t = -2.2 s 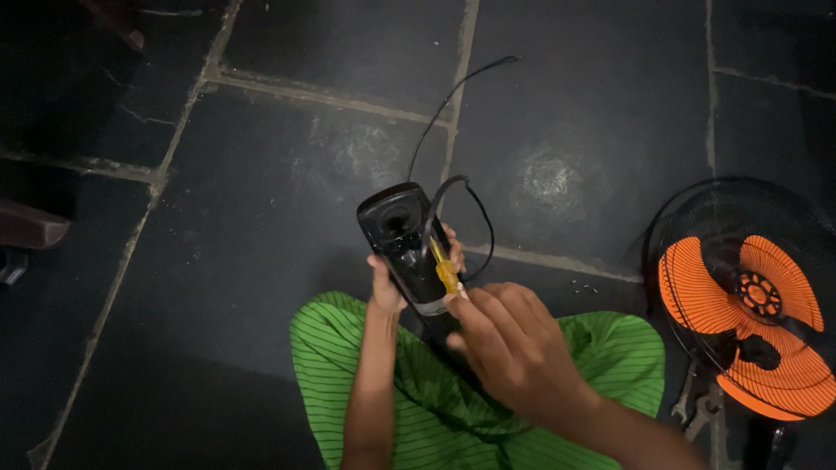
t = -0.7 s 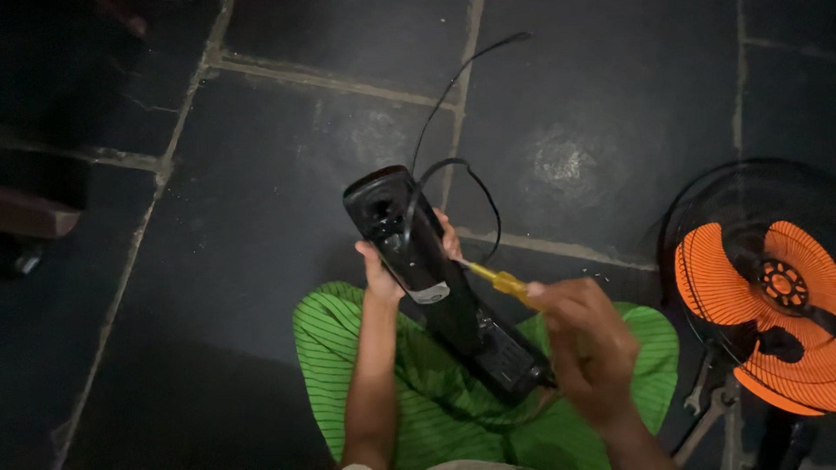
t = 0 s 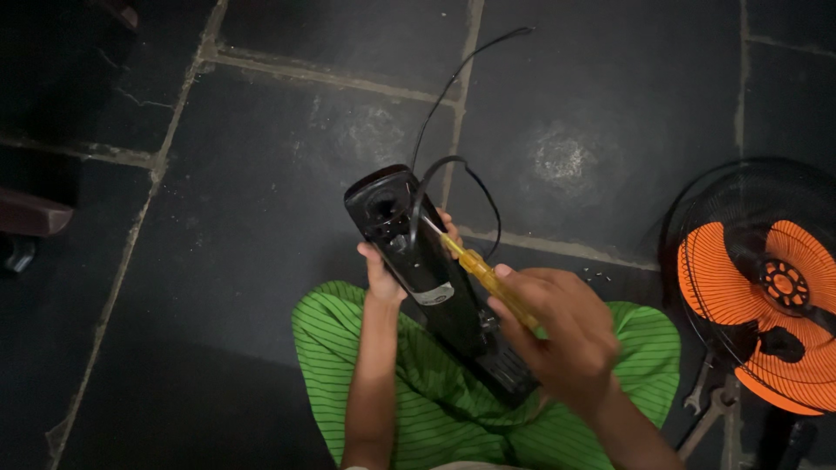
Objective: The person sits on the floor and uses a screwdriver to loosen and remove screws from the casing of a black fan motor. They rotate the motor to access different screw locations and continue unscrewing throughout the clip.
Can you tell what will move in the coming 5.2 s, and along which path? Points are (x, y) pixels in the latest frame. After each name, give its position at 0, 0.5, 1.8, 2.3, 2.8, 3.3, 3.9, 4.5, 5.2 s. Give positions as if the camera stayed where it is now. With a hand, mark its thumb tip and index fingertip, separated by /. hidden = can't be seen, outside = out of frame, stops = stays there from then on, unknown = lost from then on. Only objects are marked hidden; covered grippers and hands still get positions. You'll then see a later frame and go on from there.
yellow-handled screwdriver: (481, 270) (470, 260) (464, 238) (454, 234) (467, 244) (460, 233) (471, 265) (456, 250) (442, 226)
left hand: (356, 249)/(442, 216) (362, 255)/(436, 215) (365, 251)/(423, 220) (368, 253)/(425, 225) (361, 256)/(436, 223) (364, 254)/(423, 222) (351, 251)/(439, 221) (346, 248)/(432, 212) (355, 248)/(424, 212)
right hand: (491, 293)/(505, 268) (488, 291)/(494, 257) (484, 252)/(451, 223) (489, 245)/(472, 221) (475, 273)/(485, 239) (491, 261)/(470, 232) (502, 293)/(495, 263) (486, 273)/(475, 246) (482, 259)/(453, 228)

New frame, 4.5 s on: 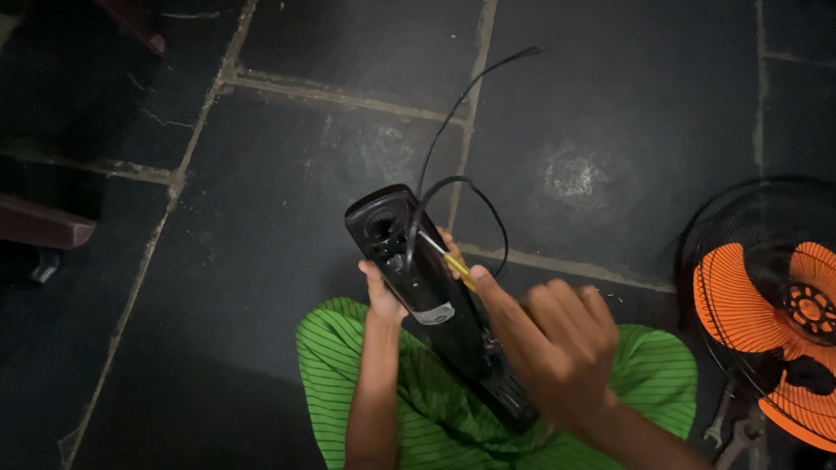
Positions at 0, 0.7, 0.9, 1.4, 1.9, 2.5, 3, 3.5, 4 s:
yellow-handled screwdriver: (461, 272) (446, 249) (449, 247) (450, 250) (451, 242) (457, 253) (453, 247) (452, 240) (454, 239)
left hand: (356, 267)/(441, 232) (365, 266)/(434, 231) (364, 265)/(431, 232) (365, 267)/(435, 231) (367, 267)/(436, 239) (365, 255)/(430, 222) (372, 254)/(427, 231) (368, 256)/(420, 230) (369, 255)/(421, 236)
right hand: (492, 295)/(480, 268) (486, 282)/(457, 252) (490, 277)/(459, 247) (488, 280)/(460, 255) (491, 270)/(464, 244) (481, 272)/(447, 255) (498, 276)/(460, 251) (494, 272)/(464, 243) (490, 268)/(463, 240)

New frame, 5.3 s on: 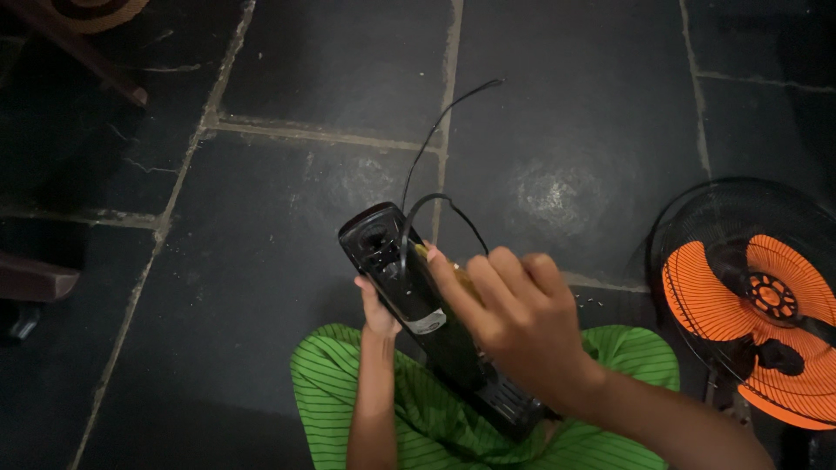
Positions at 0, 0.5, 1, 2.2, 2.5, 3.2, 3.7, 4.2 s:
black fan motor with column casing and cord: (431, 324) (431, 324) (433, 323) (438, 326) (451, 332) (462, 336) (463, 332) (466, 298)
yellow-handled screwdriver: (428, 256) (431, 260) (426, 253) (478, 266) (542, 300) (533, 334) (535, 332) (524, 325)
left hand: (356, 279)/(398, 254) (352, 278)/(419, 240) (357, 277)/(406, 249) (358, 281)/(434, 252) (363, 283)/(446, 246) (373, 269)/(448, 234) (377, 258)/(445, 229) (390, 255)/(422, 229)
right hand: (465, 278)/(441, 253) (464, 290)/(439, 264) (462, 282)/(441, 255) (505, 283)/(506, 290) (544, 315)/(536, 307) (527, 339)/(529, 334) (529, 335)/(528, 333) (521, 334)/(525, 331)

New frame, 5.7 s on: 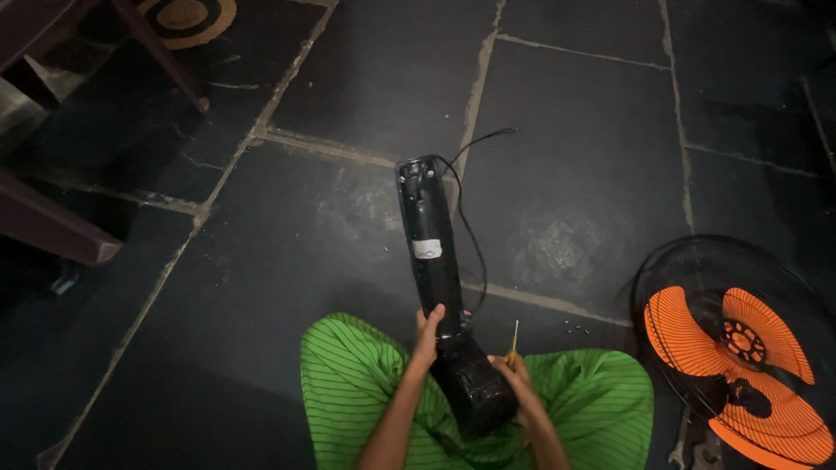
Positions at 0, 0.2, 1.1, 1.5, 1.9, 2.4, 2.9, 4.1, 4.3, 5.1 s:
black fan motor with column casing and cord: (441, 294) (451, 295) (470, 292) (478, 293) (469, 291) (471, 298) (480, 294) (494, 295) stops
yellow-handled screwdriver: (512, 356) (515, 364) (519, 385) (526, 391) (508, 384) (505, 381) (510, 383) (525, 384) (536, 381) (500, 342)
left hand: (442, 304)/(452, 302) (454, 305)/(458, 304) (474, 306)/(476, 301) (478, 308)/(482, 301) (472, 308)/(470, 295) (422, 262)/(424, 259) (385, 258)/(386, 242) (468, 314)/(470, 310) (471, 315)/(472, 315) (483, 330)/(478, 326)
right hand: (494, 358)/(497, 359) (498, 365)/(500, 367) (500, 382)/(502, 385) (504, 383)/(512, 384) (490, 382)/(505, 378) (493, 389)/(503, 380) (499, 383)/(512, 373) (506, 388)/(514, 379) (514, 384)/(526, 378) (484, 329)/(492, 327)

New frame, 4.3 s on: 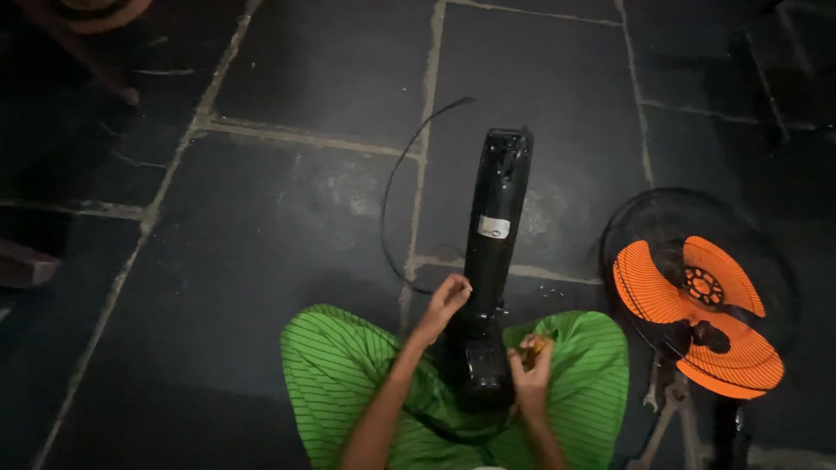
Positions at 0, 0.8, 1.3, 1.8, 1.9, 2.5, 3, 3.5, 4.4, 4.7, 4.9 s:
black fan motor with column casing and cord: (486, 270) (486, 270) (482, 268) (471, 254) (461, 252) (451, 255) (441, 265) (443, 269) (435, 268) (429, 265) (418, 268)
yellow-handled screwdriver: (534, 347) (500, 315) (530, 337) (524, 358) (520, 341) (559, 288) (558, 306) (503, 328) (470, 311) (468, 304) (454, 308)
left hand: (467, 291)/(467, 291) (481, 305)/(475, 301) (486, 275)/(481, 254) (477, 258)/(456, 241) (470, 261)/(450, 248) (463, 261)/(432, 253) (462, 276)/(449, 252) (460, 279)/(448, 253) (452, 278)/(441, 252) (443, 273)/(435, 252) (430, 274)/(427, 253)
right hand: (514, 352)/(525, 345) (483, 304)/(490, 301) (506, 331)/(507, 322) (514, 339)/(516, 333) (518, 325)/(522, 320) (554, 277)/(557, 274) (545, 292)/(549, 285) (487, 316)/(491, 304) (469, 308)/(470, 294) (465, 303)/(466, 291) (453, 306)/(452, 294)

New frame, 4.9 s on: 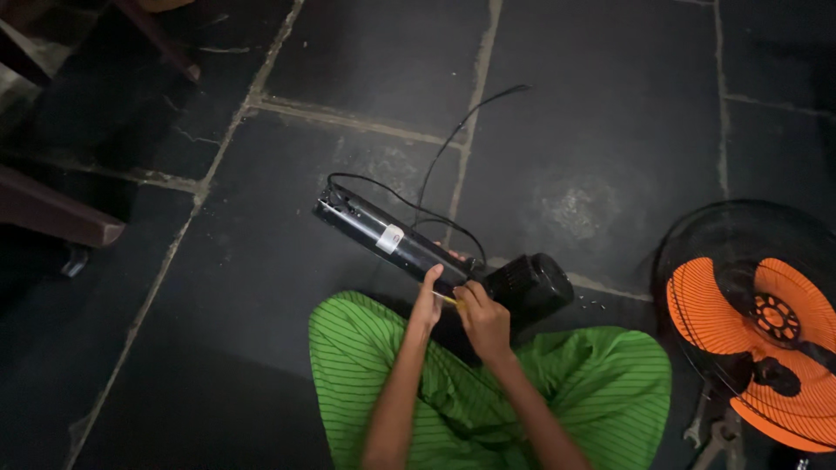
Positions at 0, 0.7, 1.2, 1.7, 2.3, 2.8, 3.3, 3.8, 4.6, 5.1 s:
yellow-handled screwdriver: (458, 305) (460, 277) (497, 275) (474, 310) (469, 296) (465, 291) (466, 292) (463, 290) (461, 289) hidden
right hand: (458, 303)/(457, 291) (450, 290)/(466, 277) (498, 291)/(497, 264) (479, 321)/(478, 305) (475, 310)/(466, 291) (472, 307)/(463, 290) (473, 307)/(467, 289) (484, 301)/(472, 290) (462, 296)/(479, 289) (470, 295)/(469, 287)

